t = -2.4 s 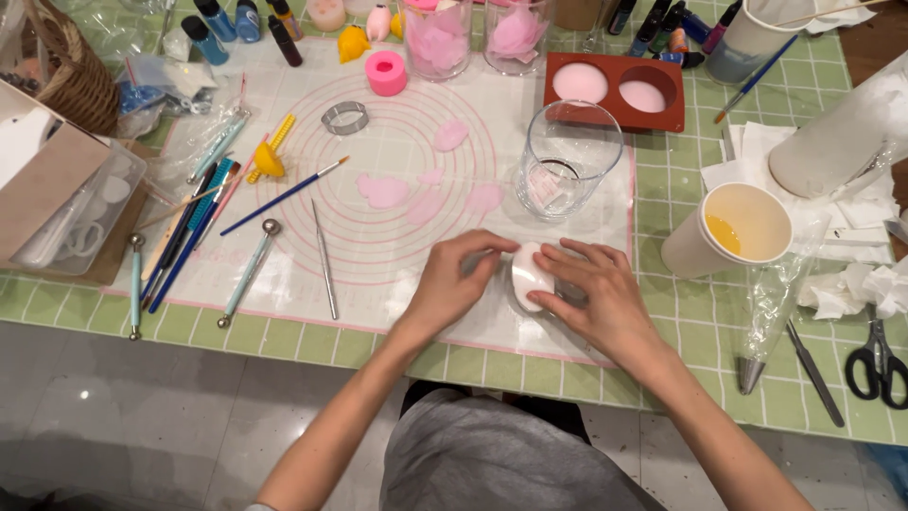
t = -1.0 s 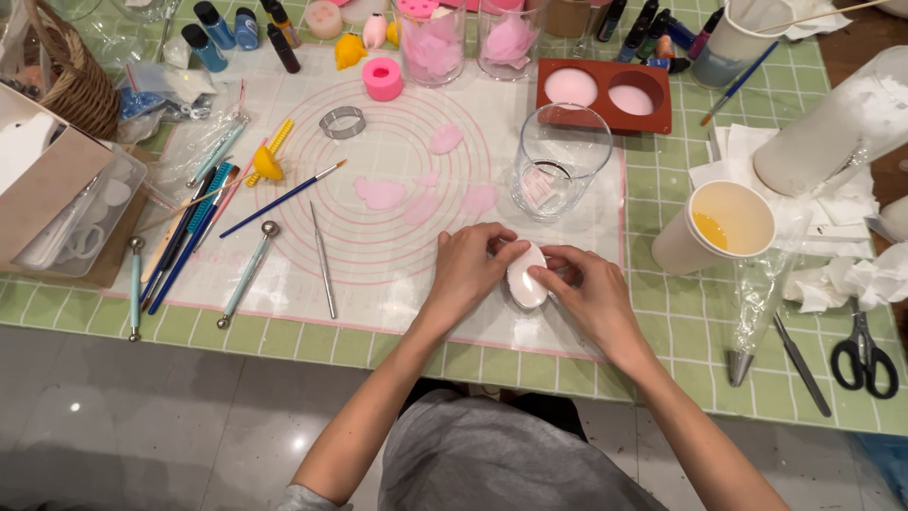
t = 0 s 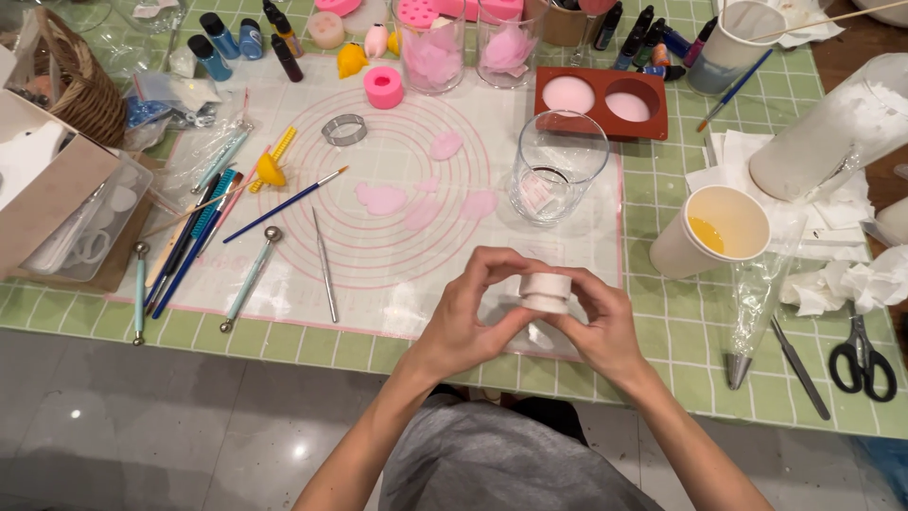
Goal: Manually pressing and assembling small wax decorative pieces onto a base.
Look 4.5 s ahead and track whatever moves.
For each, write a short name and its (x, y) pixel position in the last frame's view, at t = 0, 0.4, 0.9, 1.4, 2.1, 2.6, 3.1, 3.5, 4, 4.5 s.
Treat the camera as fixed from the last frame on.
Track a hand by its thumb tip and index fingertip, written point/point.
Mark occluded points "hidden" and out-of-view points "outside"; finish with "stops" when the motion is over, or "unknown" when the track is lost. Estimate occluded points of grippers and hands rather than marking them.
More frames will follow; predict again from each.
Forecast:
white oval silicone mold top half: (545, 304) (543, 301) (535, 295) (539, 307) (541, 323) (500, 268) (541, 277) (539, 274) (540, 260) (516, 241)
left hand: (537, 314)/(521, 262) (551, 329)/(554, 266) (546, 299)/(547, 257) (541, 299)/(541, 276) (536, 333)/(529, 316) (479, 278)/(485, 256) (522, 287)/(523, 277) (525, 285)/(522, 276) (524, 235)/(529, 236) (511, 226)/(519, 223)
right hand: (542, 314)/(546, 273) (545, 312)/(547, 278) (539, 303)/(542, 271) (565, 285)/(529, 271) (572, 290)/(529, 277) (583, 267)/(540, 254) (582, 261)/(539, 247) (563, 264)/(538, 244) (542, 255)/(545, 215) (515, 266)/(530, 213)

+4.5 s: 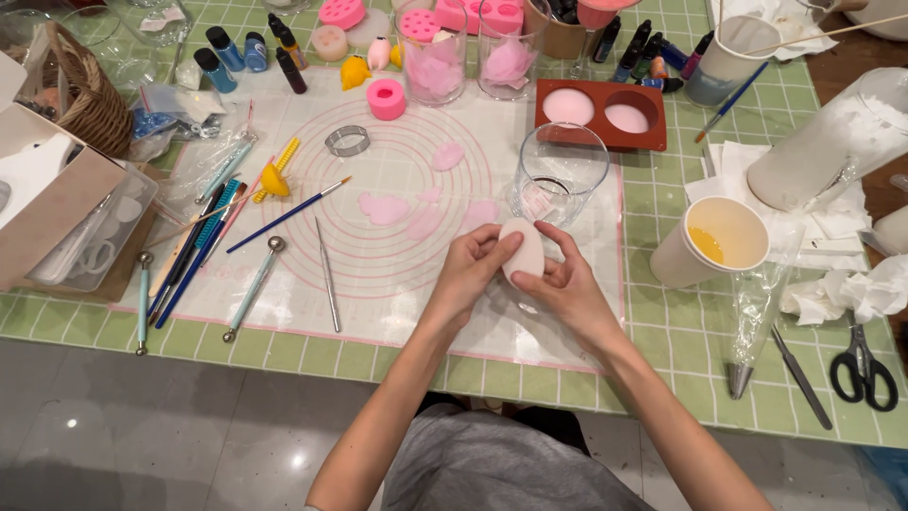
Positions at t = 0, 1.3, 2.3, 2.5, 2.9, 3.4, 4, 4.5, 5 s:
left hand: (516, 237)/(523, 235) (527, 266)/(523, 252) (526, 258)/(523, 245) (531, 267)/(523, 243) (531, 279)/(526, 242) (514, 246)/(521, 243) (517, 238)/(525, 241) (526, 252)/(526, 242) (530, 250)/(526, 236)
right hand: (520, 277)/(535, 224) (510, 282)/(524, 253) (509, 280)/(528, 240) (509, 282)/(536, 224) (513, 281)/(538, 222) (511, 283)/(538, 224) (515, 277)/(523, 235) stops

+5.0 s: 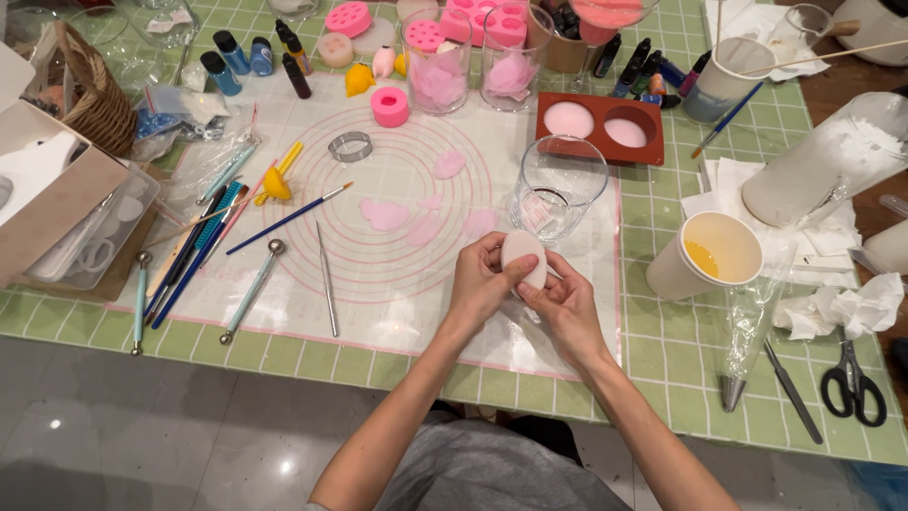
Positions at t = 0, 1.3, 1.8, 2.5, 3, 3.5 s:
white oval silicone mold top half: (524, 261) (553, 248) (541, 255) (545, 275) (539, 278) (535, 283)
left hand: (531, 258)/(527, 244) (543, 278)/(528, 257) (540, 266)/(541, 268) (546, 295)/(538, 296) (533, 269)/(534, 288) (532, 274)/(526, 297)
right hand: (521, 288)/(526, 245) (566, 258)/(557, 238) (551, 267)/(550, 252) (554, 265)/(533, 256) (550, 264)/(536, 261) (551, 275)/(533, 269)

